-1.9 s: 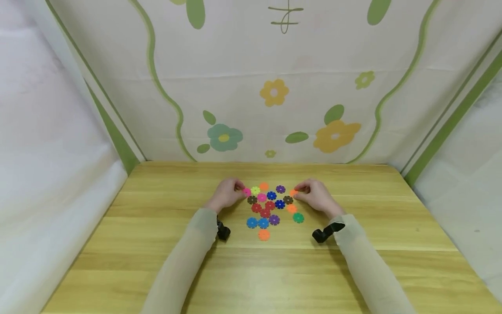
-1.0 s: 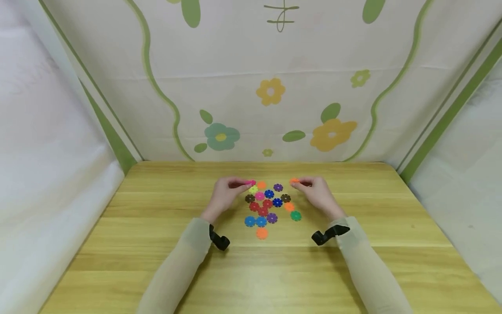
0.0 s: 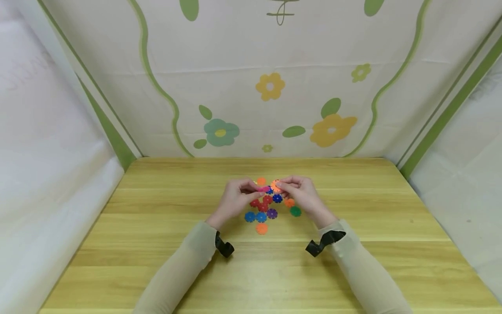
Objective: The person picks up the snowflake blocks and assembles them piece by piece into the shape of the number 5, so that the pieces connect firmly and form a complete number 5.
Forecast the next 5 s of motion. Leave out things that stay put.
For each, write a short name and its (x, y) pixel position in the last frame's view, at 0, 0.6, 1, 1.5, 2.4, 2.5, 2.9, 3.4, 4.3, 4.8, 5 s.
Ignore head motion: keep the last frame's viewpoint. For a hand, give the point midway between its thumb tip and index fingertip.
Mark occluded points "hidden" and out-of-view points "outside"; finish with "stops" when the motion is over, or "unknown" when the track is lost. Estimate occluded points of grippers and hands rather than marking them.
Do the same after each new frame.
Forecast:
orange snowflake block: (262, 229) (262, 229) (262, 229) (262, 229) (262, 229) (262, 229) (262, 229) (262, 230) (258, 195) stops
left hand: (263, 193) (264, 194) (265, 195) (265, 194) (260, 197) (260, 204) (262, 229) (264, 232) (256, 193) stops

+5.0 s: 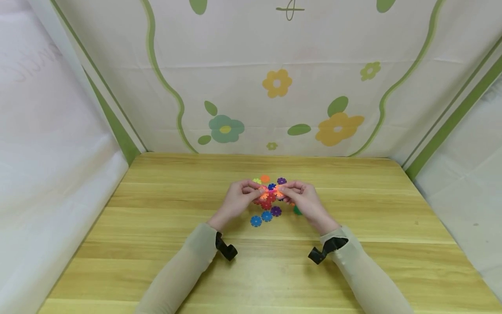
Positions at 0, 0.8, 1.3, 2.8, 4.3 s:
orange snowflake block: (279, 192) (282, 190) (282, 193) (289, 191) (290, 192)
red snowflake block: (257, 201) (257, 201) (257, 201) (257, 200) (262, 189)
left hand: (263, 191) (264, 191) (265, 191) (259, 201) (263, 192)

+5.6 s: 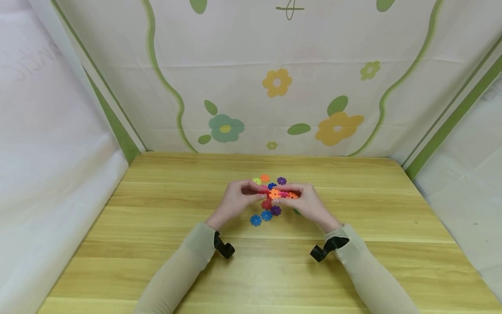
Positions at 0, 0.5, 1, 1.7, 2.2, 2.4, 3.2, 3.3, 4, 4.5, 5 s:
light blue snowflake block: (256, 221) (256, 221) (256, 221) (256, 221) (255, 220) (255, 218) (260, 195) (261, 195) (263, 197) (263, 198) (263, 191)
left hand: (266, 195) (265, 201) (265, 196) (259, 220) (258, 224) (258, 220) (259, 193) (260, 192) (263, 194) (263, 195) (259, 185)

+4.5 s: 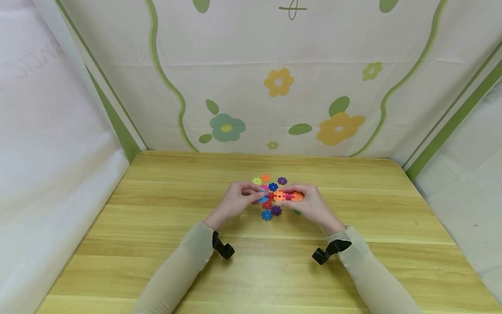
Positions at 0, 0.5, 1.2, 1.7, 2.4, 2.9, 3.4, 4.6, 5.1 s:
orange snowflake block: (297, 196) (301, 192) (307, 186) (307, 188) (308, 188) (310, 187) (309, 188) (298, 213) (296, 223)
pink snowflake block: (289, 196) (292, 192) (298, 186) (298, 187) (300, 187) (302, 186) (300, 187) (294, 206) (293, 214)
orange snowflake block: (279, 196) (282, 191) (288, 186) (289, 186) (290, 186) (292, 185) (291, 185) (289, 199) (289, 205)
red snowflake block: (271, 196) (273, 191) (280, 185) (280, 185) (281, 185) (284, 183) (283, 183) hidden hidden
light blue snowflake block: (264, 198) (264, 191) (272, 184) (272, 184) (273, 184) (275, 181) (274, 182) (277, 185) (280, 189)
brown snowflake block: (252, 192) (252, 192) (252, 192) (251, 192) (251, 190) (258, 188) (265, 187) (268, 188) (271, 193)
left hand: (264, 194) (260, 185) (253, 192) (253, 194) (252, 190) (256, 192) (263, 191) (268, 192) (271, 195)
right hand: (278, 198) (281, 194) (288, 187) (289, 188) (290, 187) (292, 187) (290, 187) (285, 186) (285, 191)

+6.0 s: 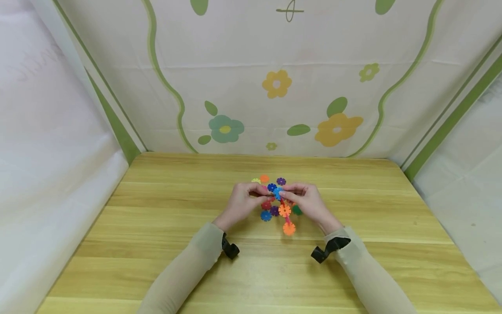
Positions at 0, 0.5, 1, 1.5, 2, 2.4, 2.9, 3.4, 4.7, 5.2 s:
orange snowflake block: (285, 210) (283, 210) (291, 204) (292, 203) (293, 204) (293, 204) (291, 204) stops
red snowflake block: (282, 201) (281, 201) (290, 195) (292, 195) (292, 196) (292, 196) (290, 196) (287, 198) hidden (290, 199)
light blue snowflake block: (278, 194) (279, 193) (289, 186) (290, 187) (291, 187) (290, 187) (288, 187) (285, 189) (287, 190) (291, 189)
brown snowflake block: (270, 195) (271, 194) (280, 187) (281, 188) (281, 188) (282, 188) (280, 188) (278, 191) (280, 190) (283, 188)
yellow snowflake block: (256, 181) (256, 181) (256, 181) (256, 181) (256, 181) (259, 181) (266, 189) (269, 192) (271, 190) (273, 188)
left hand: (271, 199) (273, 197) (257, 182) (256, 181) (256, 183) (258, 181) (263, 188) (266, 191) (268, 189) (269, 184)
right hand: (281, 192) (282, 192) (292, 186) (293, 186) (294, 186) (294, 186) (292, 186) (289, 189) (282, 191) (284, 190)

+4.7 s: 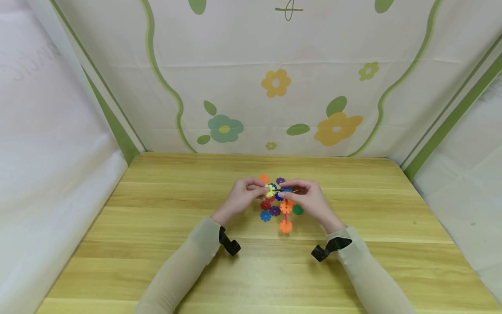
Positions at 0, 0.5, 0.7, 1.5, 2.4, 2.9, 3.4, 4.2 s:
orange snowflake block: (286, 226) (289, 226) (291, 226) (291, 226) (292, 227) (292, 230) (291, 235) (292, 237)
pink snowflake block: (286, 217) (289, 217) (292, 216) (292, 217) (292, 218) (292, 220) (292, 224) (292, 227)
orange snowflake block: (286, 208) (289, 206) (292, 206) (293, 207) (292, 208) (292, 210) (292, 214) (292, 217)
brown snowflake block: (279, 189) (282, 188) (284, 188) (286, 188) (286, 189) (285, 190) (285, 193) (285, 197)
red snowflake block: (266, 205) (266, 205) (266, 205) (266, 204) (264, 189) (266, 190) (268, 193) (267, 197)
left hand: (268, 189) (268, 184) (267, 191) (268, 209) (264, 193) (265, 192) (268, 195) (268, 199)
right hand: (281, 190) (283, 190) (285, 190) (287, 191) (288, 191) (286, 193) (281, 193) (277, 199)

